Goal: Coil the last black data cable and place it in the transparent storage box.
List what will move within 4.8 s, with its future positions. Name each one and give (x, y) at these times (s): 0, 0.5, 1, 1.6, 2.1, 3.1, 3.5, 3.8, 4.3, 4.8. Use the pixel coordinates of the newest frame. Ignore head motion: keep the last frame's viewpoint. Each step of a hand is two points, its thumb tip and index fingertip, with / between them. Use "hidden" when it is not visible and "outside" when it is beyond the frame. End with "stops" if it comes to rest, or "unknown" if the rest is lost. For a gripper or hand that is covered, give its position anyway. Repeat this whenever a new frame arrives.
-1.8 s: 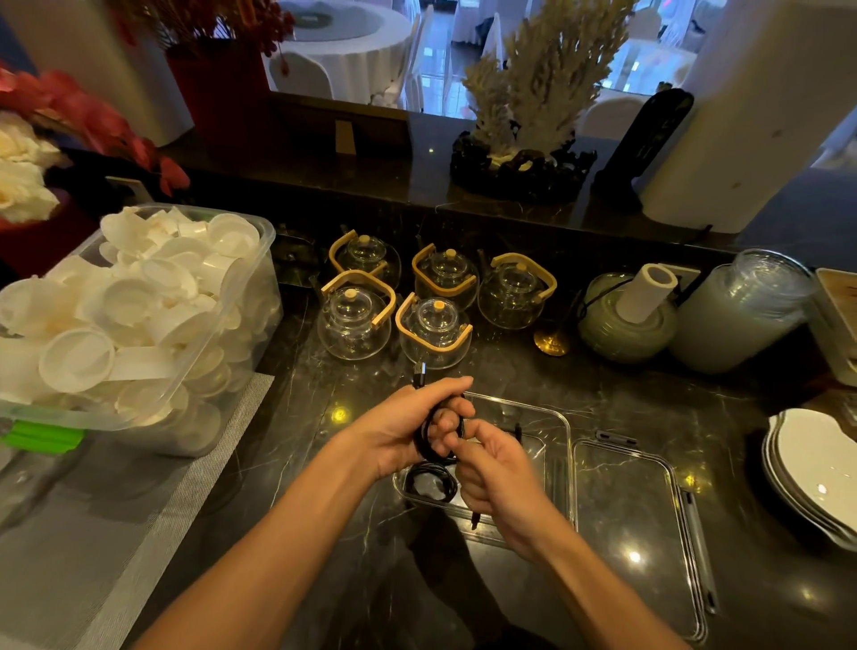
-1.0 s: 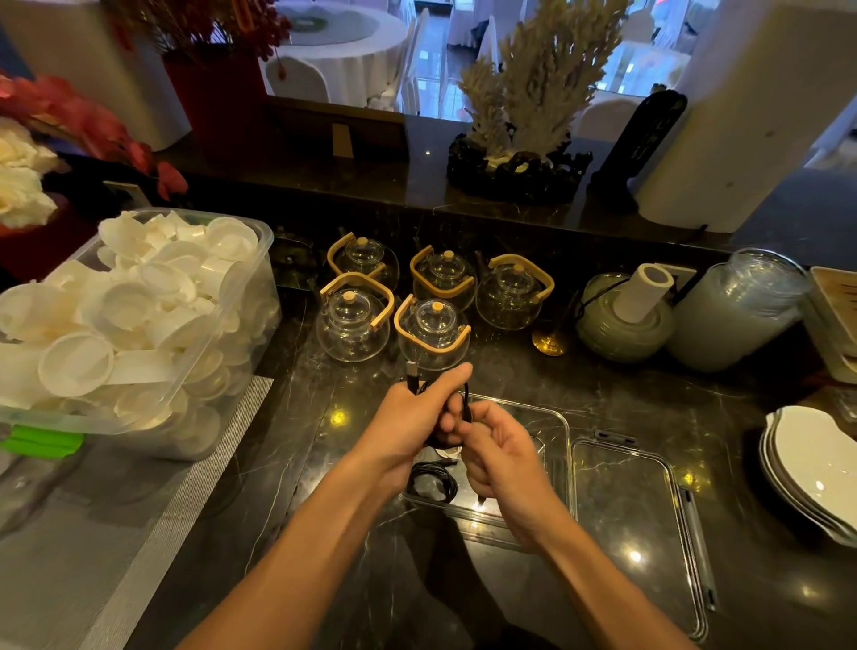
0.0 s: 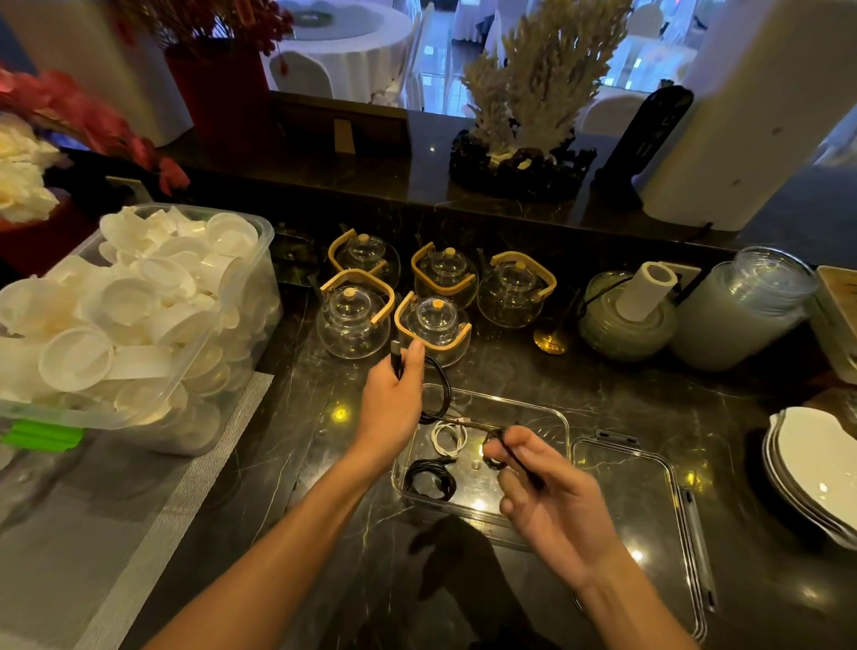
black data cable: (427, 390) (424, 381) (461, 395) (463, 411) (464, 421) (463, 433) (470, 438) (485, 443) (490, 475) (487, 497)
left hand: (421, 339)/(420, 382) (409, 338)/(418, 379) (455, 345)/(450, 388) (464, 362)/(468, 402) (465, 380)/(460, 416) (476, 385)/(468, 422) (478, 391)/(476, 429) (495, 401)/(485, 437) (505, 463)/(502, 456) (485, 478)/(482, 461)
right hand: (507, 467)/(492, 439) (523, 414)/(493, 385) (506, 414)/(484, 406) (473, 422)/(453, 414) (476, 401)/(470, 392) (473, 431)/(470, 433) (475, 427)/(476, 414) (502, 417)/(502, 419) (515, 456)/(517, 459) (510, 479)/(513, 468)

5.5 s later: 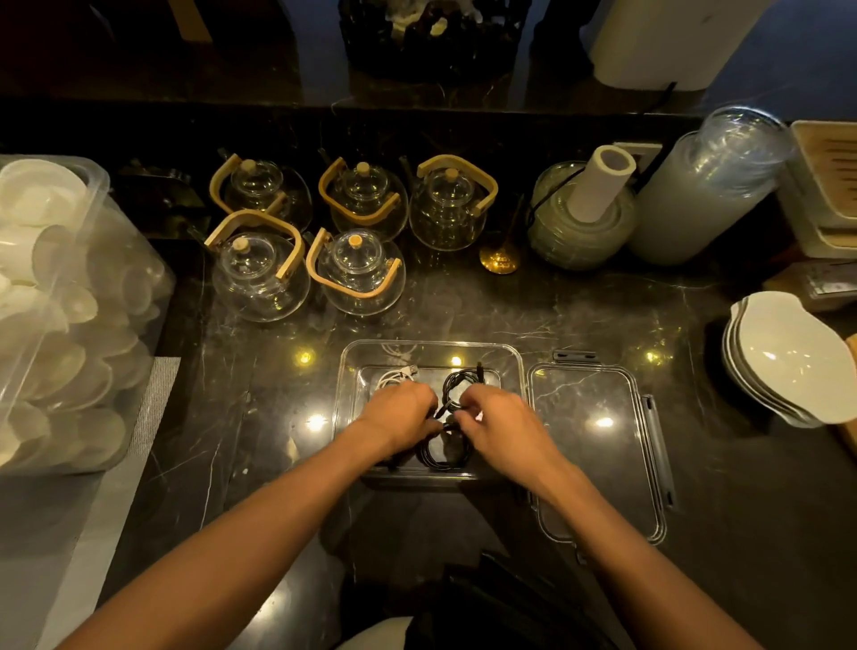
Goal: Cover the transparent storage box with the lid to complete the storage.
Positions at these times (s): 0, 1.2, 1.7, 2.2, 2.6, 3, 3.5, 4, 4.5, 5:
transparent lid with dark latches: (595, 450) (582, 445) (607, 447) (663, 390) (591, 297) (470, 344) (436, 395) (438, 401) stops
left hand: (442, 420)/(428, 415) (567, 540)/(567, 510) (617, 548)/(603, 533) (628, 412)/(610, 341) (447, 339)/(434, 312) (346, 374)/(331, 348) (337, 392)/(335, 378) (337, 388)/(343, 378) (330, 395)/(336, 389) (333, 400)/(334, 394)
right hand: (462, 407)/(464, 401) (596, 562)/(608, 533) (652, 551)/(665, 510) (801, 441)/(800, 406) (767, 323)/(746, 323) (574, 342)/(561, 356) (525, 384)/(526, 406) (535, 393)/(527, 414) (524, 399)/(528, 422) (529, 402)/(522, 415)

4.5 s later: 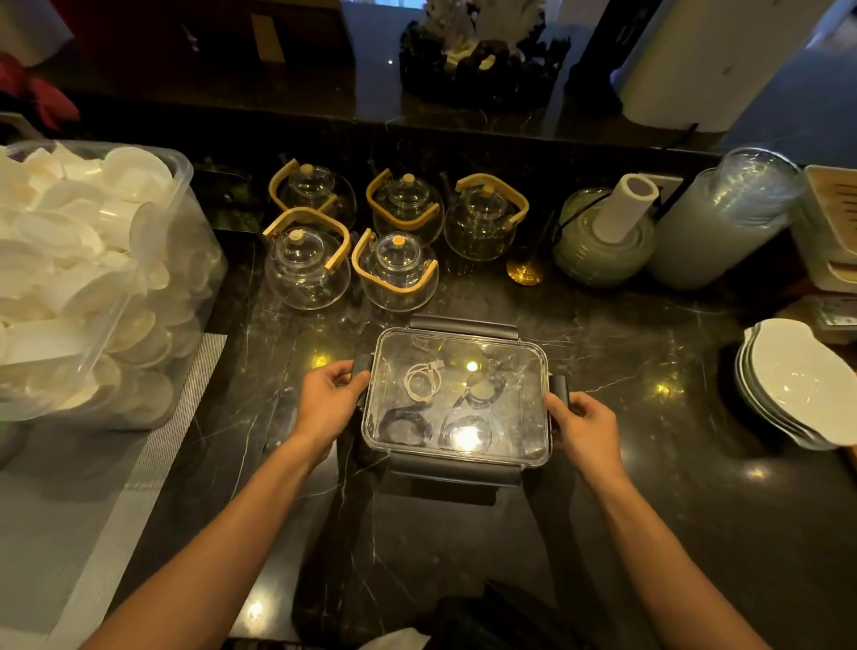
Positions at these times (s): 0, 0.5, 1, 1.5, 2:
transparent lid with dark latches: (458, 398) (458, 398) (461, 397) (460, 385) (454, 360)
transparent storage box: (457, 409) (457, 409) (457, 409) (457, 409) (453, 371)
left hand: (367, 376)/(374, 370) (371, 380)/(371, 376) (444, 429)/(400, 343) (458, 450)/(430, 357) (453, 422)/(430, 334)
right hand: (547, 395)/(549, 417) (552, 398)/(543, 411) (512, 361)/(526, 331) (471, 338)/(479, 310) (470, 317)/(479, 301)

